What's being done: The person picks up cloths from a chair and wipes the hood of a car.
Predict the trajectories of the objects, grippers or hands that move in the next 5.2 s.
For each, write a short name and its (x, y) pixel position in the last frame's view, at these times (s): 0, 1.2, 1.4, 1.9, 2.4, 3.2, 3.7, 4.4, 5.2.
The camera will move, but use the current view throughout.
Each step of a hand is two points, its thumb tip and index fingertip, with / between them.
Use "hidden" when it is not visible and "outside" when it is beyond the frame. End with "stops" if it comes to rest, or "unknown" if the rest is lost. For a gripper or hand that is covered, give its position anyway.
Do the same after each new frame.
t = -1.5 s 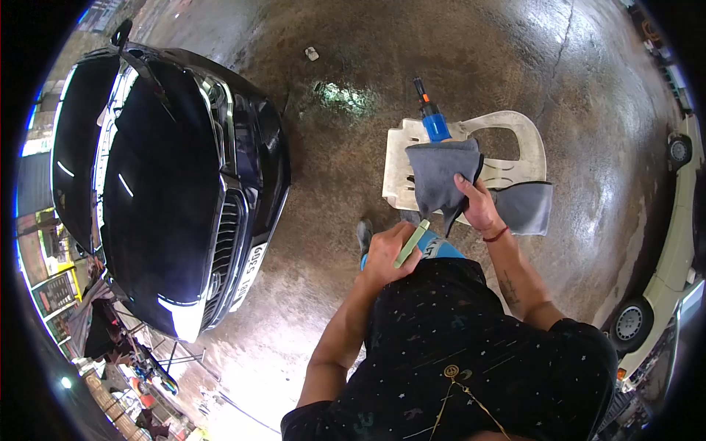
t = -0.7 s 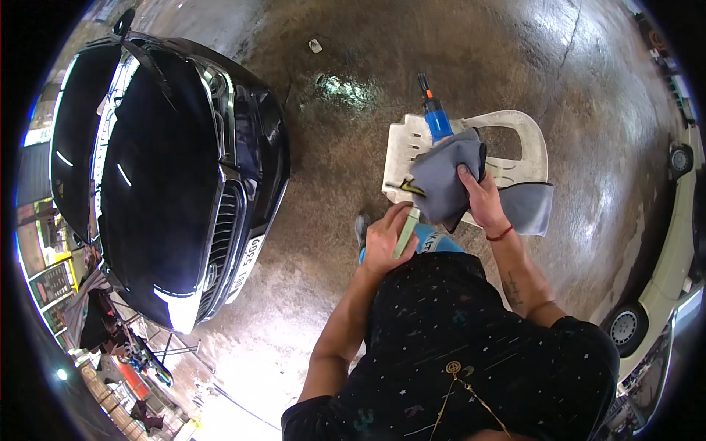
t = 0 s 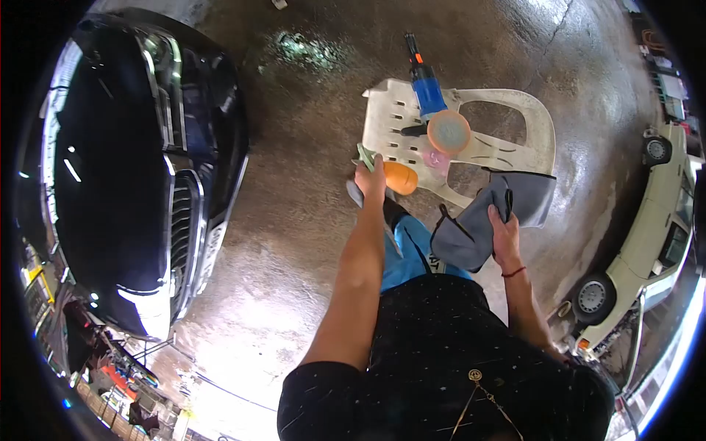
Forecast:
gray and yellow microfiber cloth: (472, 229) (521, 204) (526, 189) (530, 180) (535, 177) (513, 197) (317, 298) (160, 332) (113, 303)
orange spray bottle with green trigger: (393, 174) (401, 150) stops
pink spray bottle: (436, 159) (459, 201) (473, 231) (501, 230) (489, 228) (441, 160) stops
left hand: (380, 151)/(372, 158) (467, 197)/(458, 186) (486, 227)/(478, 215) (512, 228)/(524, 210) (502, 227)/(507, 213) (440, 170)/(431, 153) (313, 321)/(303, 305) (161, 363)/(159, 358) (145, 354)/(146, 350)
right hand: (491, 203)/(486, 203) (540, 207)/(530, 192) (537, 198)/(529, 183) (533, 196)/(536, 176) (543, 182)/(545, 164) (534, 184)/(536, 177) (326, 302)/(317, 281) (145, 325)/(150, 319) (125, 311)/(110, 307)

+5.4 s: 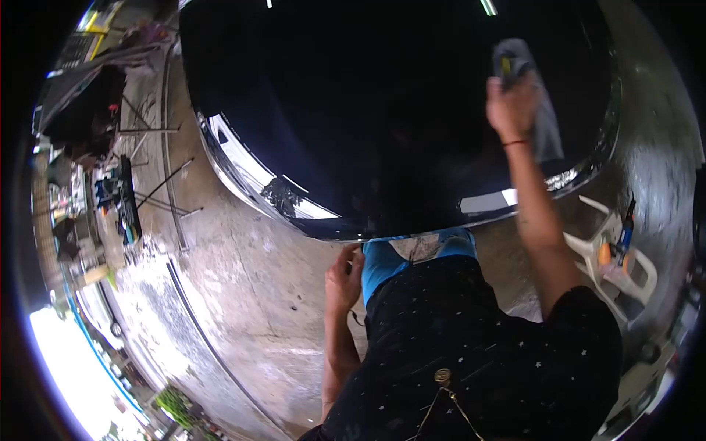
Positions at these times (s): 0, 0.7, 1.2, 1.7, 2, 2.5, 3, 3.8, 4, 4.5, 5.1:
gray and yellow microfiber cloth: (527, 97) (435, 187) (441, 136) (409, 48) outside outside outside outside outside outside (385, 22)
left hand: (359, 253)/(356, 244) (262, 204)/(266, 197) (270, 174)/(277, 171) (263, 158)/(271, 155) (256, 135)/(263, 134) (249, 64)/(263, 73) (237, 48)/(268, 59) (295, 87)/(310, 96) (302, 92)/(309, 105) (267, 91)/(302, 97) (269, 125)/(299, 134)
right hand: (496, 75)/(520, 68) (399, 184)/(430, 160) (401, 143)/(419, 110) (366, 67)/(370, 35) outside outside (315, 10)/outside outside outside outside (346, 49)/(335, 14)

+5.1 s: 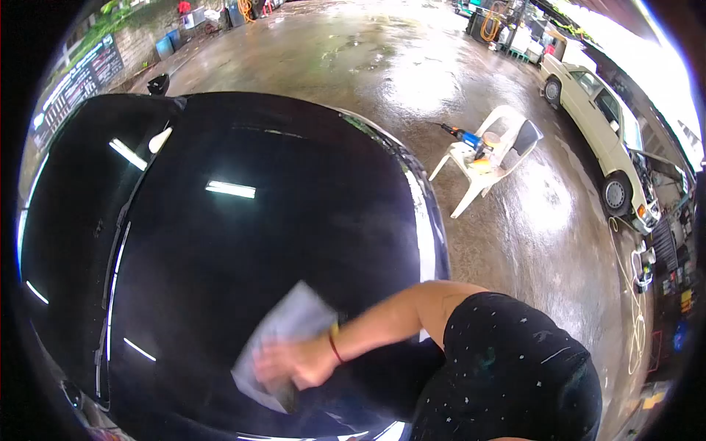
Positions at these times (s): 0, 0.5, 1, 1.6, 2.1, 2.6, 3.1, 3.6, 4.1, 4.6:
gray and yellow microfiber cloth: (284, 344) (412, 317) (433, 353) (435, 355) outside (466, 423) (431, 402) (437, 293) (427, 223) (445, 227)
left hand: outside/(351, 434) outside/(438, 436) (504, 439)/(479, 414) outside/(454, 426) outside outside/(479, 435) outside outside outside outside
right hand: (299, 383)/(263, 377) (414, 348)/(391, 334) (443, 379)/(418, 378) (433, 385)/(415, 366) outside (466, 410)/(447, 421) (424, 425)/(403, 417) (413, 302)/(413, 276) (407, 224)/(407, 202) (415, 211)/(417, 193)

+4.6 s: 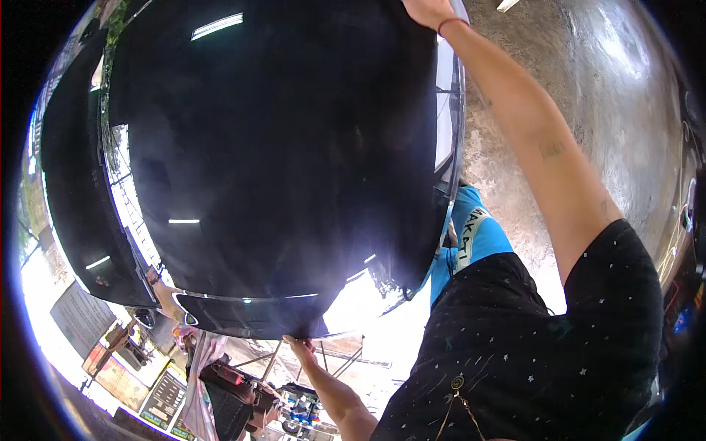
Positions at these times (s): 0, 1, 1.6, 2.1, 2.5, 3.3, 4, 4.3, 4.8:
gray and yellow microfiber cloth: (457, 11) (444, 206) outside outside (453, 54) outside outside outside outside
left hand: (280, 332)/(301, 332) (293, 339)/(311, 332) (294, 329)/(298, 326) (460, 235)/(453, 228) (482, 207)/(470, 200) (494, 73)/(483, 75) (499, 59)/(491, 63) (488, 42)/(479, 48) (483, 56)/(473, 57)
right hand: outside (432, 226)/(408, 196) outside outside (457, 88)/(422, 38) outside outside outside outside

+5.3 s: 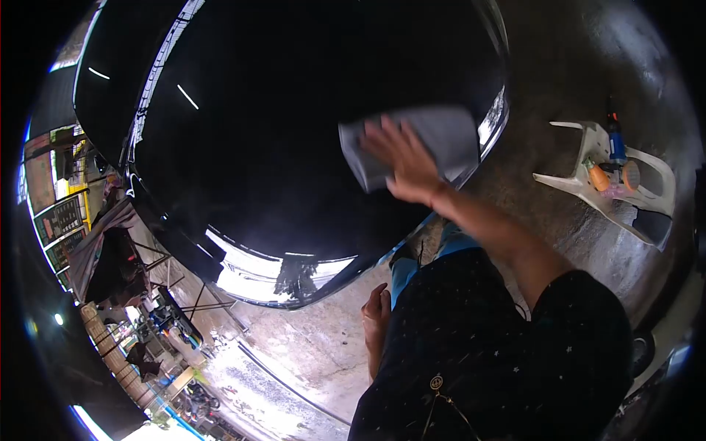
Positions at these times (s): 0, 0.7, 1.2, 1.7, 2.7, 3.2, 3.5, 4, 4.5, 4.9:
gray and yellow microfiber cloth: (410, 143) (376, 161) (477, 114) (503, 81) (502, 80) (431, 105) (412, 22) (510, 64) (504, 95) (403, 206)
left hand: (384, 289)/(384, 282) (386, 290)/(386, 284) (388, 291)/(389, 286) (390, 286)/(389, 280) (384, 272)/(385, 267) (380, 265)/(380, 260) (382, 275)/(381, 270) (399, 264)/(397, 258) (407, 263)/(405, 256) (379, 290)/(380, 282)
right hand: (385, 174)/(363, 138) (348, 186)/(323, 162) (439, 110)/(460, 77) (486, 72)/(505, 55) (482, 86)/(496, 57) (423, 120)/(395, 87) (368, 24)/outside (491, 50)/(511, 39) (486, 102)/(496, 72) (381, 228)/(360, 198)

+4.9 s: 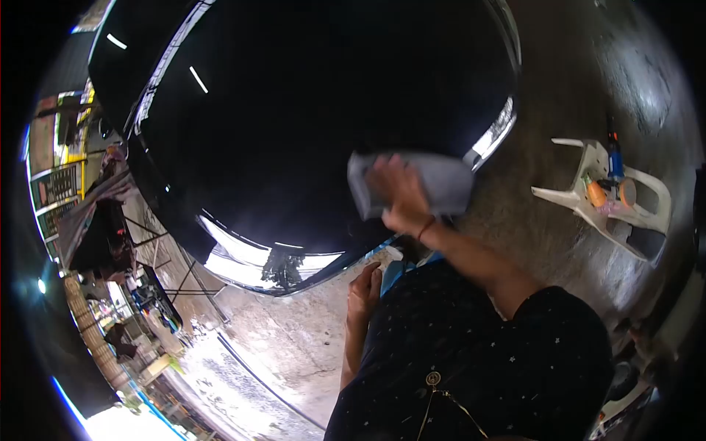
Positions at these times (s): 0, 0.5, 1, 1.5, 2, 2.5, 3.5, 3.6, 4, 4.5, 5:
gray and yellow microfiber cloth: (410, 184) (312, 124) (277, 147) (230, 4) (258, 126) (199, 24) (158, 99) (156, 129) (205, 226) (206, 250) (289, 280)
left hand: (377, 268)/(378, 262) (334, 318)/(335, 312) (289, 289)/(270, 285) (294, 260)/(264, 271) (294, 258)/(262, 270) (295, 259)/(265, 274) (284, 264)/(263, 281) (285, 266)/(261, 281) (285, 274)/(262, 287) (284, 290)/(262, 302) (422, 363)/(427, 371)
right hand: (385, 205)/(369, 170) (285, 140)/(264, 119) (274, 160)/(244, 146) (217, 22)/(210, 12) (266, 156)/(235, 153) (184, 44)/(178, 33) (148, 121)/(143, 111) (155, 152)/(146, 146) (218, 238)/(208, 250) (216, 268)/(197, 271) (308, 289)/(289, 303)

